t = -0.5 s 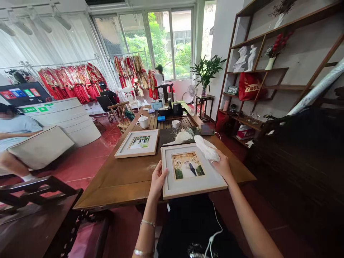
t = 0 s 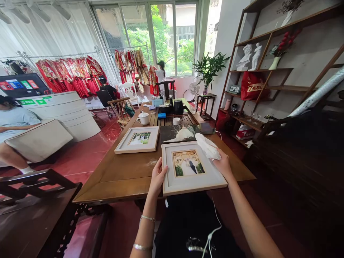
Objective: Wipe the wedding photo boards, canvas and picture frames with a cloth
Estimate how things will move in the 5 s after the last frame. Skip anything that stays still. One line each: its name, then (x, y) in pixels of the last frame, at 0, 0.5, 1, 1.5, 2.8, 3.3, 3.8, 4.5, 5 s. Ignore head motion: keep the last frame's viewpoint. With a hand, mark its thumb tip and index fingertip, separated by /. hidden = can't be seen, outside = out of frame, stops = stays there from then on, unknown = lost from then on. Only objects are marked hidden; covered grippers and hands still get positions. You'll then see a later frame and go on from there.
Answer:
white cleaning cloth: (207, 147) (197, 144) (181, 166) (203, 153) (185, 150) (183, 183) (216, 187) (207, 147) (222, 181)
right hand: (214, 158)/(209, 147) (201, 151)/(190, 142) (191, 179)/(173, 171) (213, 165)/(198, 154) (188, 160)/(174, 148) (199, 195)/(171, 188) (230, 204)/(200, 190) (209, 156)/(195, 148) (237, 197)/(206, 182)

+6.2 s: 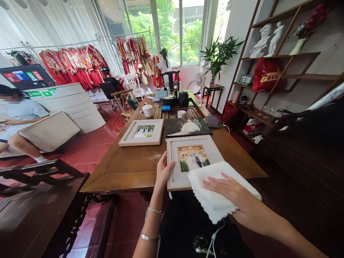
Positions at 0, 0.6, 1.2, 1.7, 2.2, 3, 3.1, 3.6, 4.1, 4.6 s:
white cleaning cloth: (221, 190) (198, 137) (208, 173) (201, 155) (191, 144) (195, 150) (191, 146) (185, 157) (209, 180) (209, 150)
left hand: (175, 161)/(167, 149) (175, 161)/(168, 150) (176, 161)/(168, 150) (175, 161)/(168, 150) (175, 159)/(169, 150) (173, 159)/(169, 150) (174, 159)/(169, 150) (161, 153)/(172, 150) (175, 162)/(168, 150) (174, 164)/(178, 152)
right hand: (233, 206)/(202, 186) (195, 146)/(190, 136) (203, 188)/(193, 176) (202, 165)/(191, 154) (190, 154)/(179, 145) (197, 162)/(184, 152) (190, 153)/(180, 143) (179, 161)/(171, 158) (223, 196)/(194, 186) (219, 157)/(205, 151)

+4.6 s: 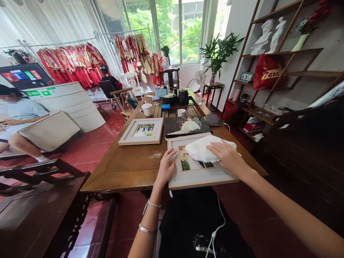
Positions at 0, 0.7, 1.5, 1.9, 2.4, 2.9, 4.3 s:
white cleaning cloth: (210, 149) (207, 140) (217, 143) (211, 137) (225, 169) (206, 135) (202, 138)
right hand: (219, 156)/(205, 150) (210, 149)/(196, 141) (222, 152)/(205, 142) (212, 147)/(200, 140) (238, 182)/(211, 171) (205, 143)/(196, 135) (201, 146)/(192, 138)

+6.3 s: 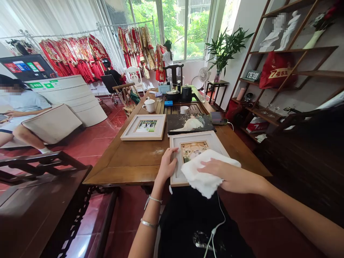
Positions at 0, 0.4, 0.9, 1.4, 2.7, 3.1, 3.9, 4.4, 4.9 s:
white cleaning cloth: (207, 172) (211, 150) (189, 143) (206, 181) (224, 172) (219, 149) (217, 168) (212, 148) (205, 137)
left hand: (174, 160)/(180, 150) (174, 159)/(180, 150) (175, 152)/(173, 141) (180, 157)/(180, 147) (175, 156)/(180, 145) (176, 158)/(180, 146) (176, 161)/(180, 146) stops
right hand: (218, 179)/(197, 177) (219, 156)/(204, 150) (192, 152)/(178, 147) (225, 189)/(195, 189) (233, 187)/(207, 173) (222, 159)/(207, 149) (226, 179)/(203, 168) (220, 156)/(204, 148) (204, 146)/(193, 139)

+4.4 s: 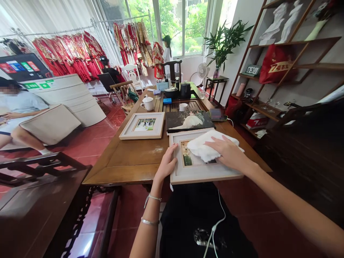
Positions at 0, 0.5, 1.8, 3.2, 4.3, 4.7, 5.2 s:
white cleaning cloth: (212, 145) (205, 135) (210, 131) (196, 138) (193, 139) (197, 162) (226, 152)
left hand: (175, 160)/(180, 145) (175, 160)/(180, 145) (175, 160)/(181, 146) (176, 155)/(178, 143) (180, 154)/(177, 141) (176, 152)/(179, 144) (176, 157)/(182, 147)
right hand: (220, 153)/(204, 146) (204, 144)/(193, 136) (208, 139)/(199, 131) (198, 147)/(184, 140) (195, 148)/(179, 140) (205, 172)/(183, 165) (230, 163)/(211, 156)

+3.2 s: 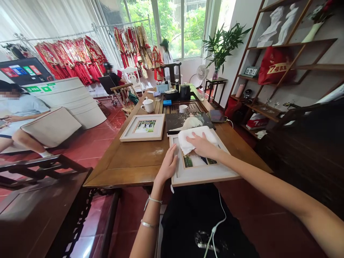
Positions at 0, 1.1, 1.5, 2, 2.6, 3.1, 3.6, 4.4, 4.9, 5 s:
white cleaning cloth: (196, 140) (193, 140) (197, 163) (226, 153) (217, 131) (236, 162) (222, 138) (232, 163) (215, 135) (214, 134)
left hand: (176, 156)/(178, 145) (180, 155)/(177, 143) (176, 154)/(179, 146) (176, 159)/(182, 149) (175, 158)/(182, 149) (174, 159)/(183, 150) (174, 159)/(182, 152) (175, 160)/(185, 150) stops
right hand: (198, 148)/(184, 142) (195, 149)/(179, 142) (205, 173)/(183, 167) (230, 164)/(211, 158) (214, 139)/(204, 133) (244, 178)/(218, 166) (222, 146)/(211, 137) (240, 180)/(214, 169) (214, 144)/(203, 136) (212, 142)/(201, 135)

